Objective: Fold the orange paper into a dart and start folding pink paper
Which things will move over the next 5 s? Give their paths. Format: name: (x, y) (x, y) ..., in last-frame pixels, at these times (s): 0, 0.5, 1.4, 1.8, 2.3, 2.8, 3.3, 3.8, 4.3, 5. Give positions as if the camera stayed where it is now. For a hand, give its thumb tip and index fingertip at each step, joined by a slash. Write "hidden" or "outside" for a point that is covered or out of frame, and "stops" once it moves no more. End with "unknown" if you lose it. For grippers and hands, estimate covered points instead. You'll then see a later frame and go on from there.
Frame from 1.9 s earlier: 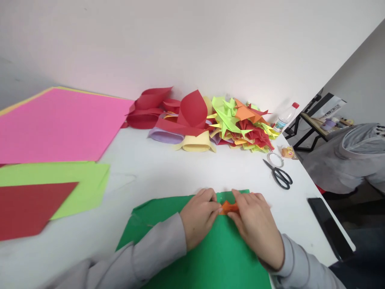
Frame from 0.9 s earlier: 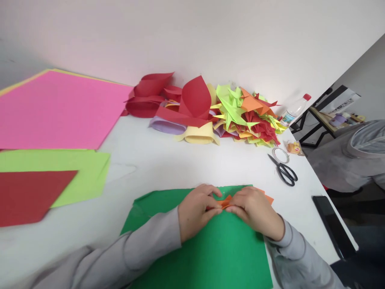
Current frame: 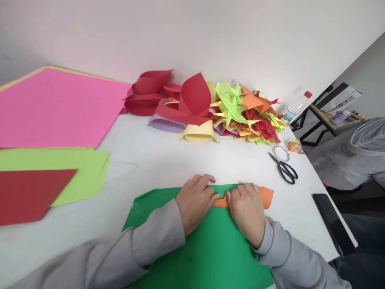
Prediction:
orange folded paper: (232, 201) (232, 201) (229, 201) (228, 201) (229, 200) (230, 200) (229, 200) (231, 195) (246, 196) (233, 201)
left hand: (217, 192)/(210, 198) (213, 189)/(209, 193) (193, 180)/(197, 183) (198, 201)/(199, 205) (203, 194)/(209, 198) (206, 201)/(203, 202) (203, 196)/(204, 197) (205, 192)/(211, 192) (223, 203)/(217, 214) (222, 200)/(220, 201)
right hand: (227, 192)/(233, 200) (229, 193)/(232, 201) (233, 193)/(232, 201) (231, 192)/(231, 201) (232, 190)/(236, 198) (233, 189)/(237, 198) (226, 199)/(230, 204) (230, 200)/(230, 201) (228, 209)/(224, 204) (239, 202)/(233, 200)

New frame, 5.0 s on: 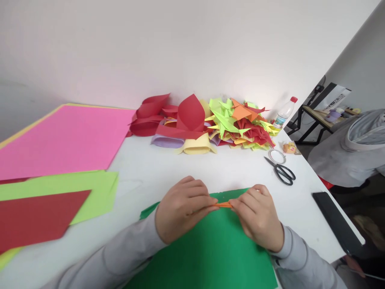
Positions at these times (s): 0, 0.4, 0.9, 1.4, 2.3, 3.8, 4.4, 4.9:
orange folded paper: (229, 206) (235, 223) (234, 227) (240, 229) (236, 233) (232, 233) stops
left hand: (218, 205)/(217, 207) (219, 204)/(219, 202) (214, 190)/(208, 204) (213, 185)/(214, 183) (211, 180)/(214, 183) (213, 186)/(213, 183) (212, 185)/(210, 185) (210, 181)/(209, 187)
right hand: (234, 206)/(229, 205) (230, 217)/(227, 228) (226, 218)/(226, 228) (231, 211)/(229, 222) (224, 215)/(216, 211) (223, 215)/(218, 208) stops

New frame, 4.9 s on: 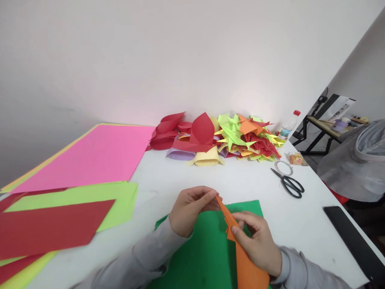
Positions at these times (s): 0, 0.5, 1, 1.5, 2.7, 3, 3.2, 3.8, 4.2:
orange folded paper: (241, 242) (241, 246) (241, 247) (239, 248) (235, 224) (234, 223) (232, 224) (232, 226) (226, 219)
left hand: (221, 191)/(219, 197) (229, 205)/(223, 209) (226, 201)/(222, 201) (230, 211)/(223, 216) (232, 221)/(228, 217) (234, 224)/(230, 221) (238, 230)/(236, 230) (235, 225)/(235, 227) (231, 219)/(232, 223)
right hand: (232, 226)/(226, 219) (233, 227)/(224, 219) (231, 225)/(224, 218) (226, 226)/(234, 235) (235, 225)/(231, 229) (240, 225)/(234, 235) (240, 231)/(241, 246) (237, 236)/(239, 243) (238, 226)/(235, 235)

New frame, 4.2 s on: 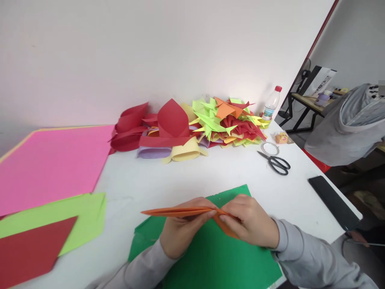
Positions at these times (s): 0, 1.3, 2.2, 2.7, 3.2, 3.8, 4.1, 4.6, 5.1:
orange folded paper: (209, 211) (204, 200) (221, 220) (218, 210) (219, 212) (234, 223) (236, 220) (238, 225) (227, 203)
left hand: (215, 210)/(216, 214) (197, 196)/(196, 192) (215, 203)/(216, 204) (202, 189)/(210, 196) (204, 190)/(214, 199) (205, 189)/(194, 206) (198, 186)/(195, 192) (225, 221)/(226, 226) (225, 214)/(226, 213)
right hand: (222, 216)/(222, 225) (223, 202)/(218, 202) (216, 211)/(228, 219) (220, 198)/(231, 207) (225, 200)/(232, 210) (218, 210)/(238, 219) (219, 208)/(233, 218) (219, 216)/(230, 215) (248, 220)/(247, 211)

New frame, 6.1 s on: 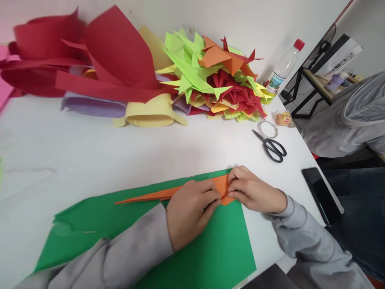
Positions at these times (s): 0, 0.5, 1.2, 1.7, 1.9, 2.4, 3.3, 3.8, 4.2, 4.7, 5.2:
left hand: (219, 196)/(218, 206) (215, 196)/(224, 202) (216, 200)/(222, 204) (218, 202)/(222, 204) (218, 201)/(222, 205) (217, 203)/(223, 210) (218, 204)/(224, 207) (218, 205)/(221, 212) (217, 207)/(224, 212) (219, 203)/(226, 206) (215, 197)/(230, 195)
right hand: (228, 195)/(230, 200) (225, 195)/(232, 195) (232, 187)/(234, 193) (230, 188)/(233, 191) (229, 194)/(232, 191) (229, 188)/(232, 190) (225, 199)/(229, 189) (237, 191)/(234, 189) (224, 199)/(228, 186) (230, 198)/(230, 195) (227, 198)/(224, 189)

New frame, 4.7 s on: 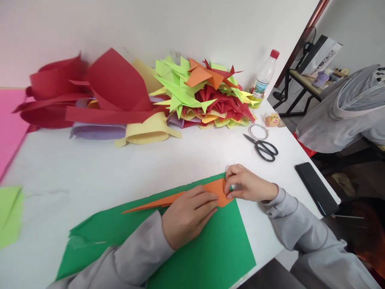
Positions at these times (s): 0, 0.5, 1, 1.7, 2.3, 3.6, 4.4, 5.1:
orange folded paper: (207, 188) (204, 186) (203, 216) (204, 213) (202, 214) (203, 214) (203, 216) (205, 221)
left hand: (214, 204)/(221, 207) (209, 199)/(223, 196) (213, 197)/(214, 196) (211, 191)/(213, 192) (216, 192)/(215, 199) (214, 193)/(215, 199) (213, 194)/(213, 205) (216, 199)/(208, 212)
right hand: (226, 200)/(226, 197) (222, 199)/(219, 191) (217, 198)/(217, 200) (218, 190)/(212, 190) (221, 192)/(212, 194) (214, 191)/(217, 194) (214, 190)/(220, 198) (210, 200)/(222, 201)

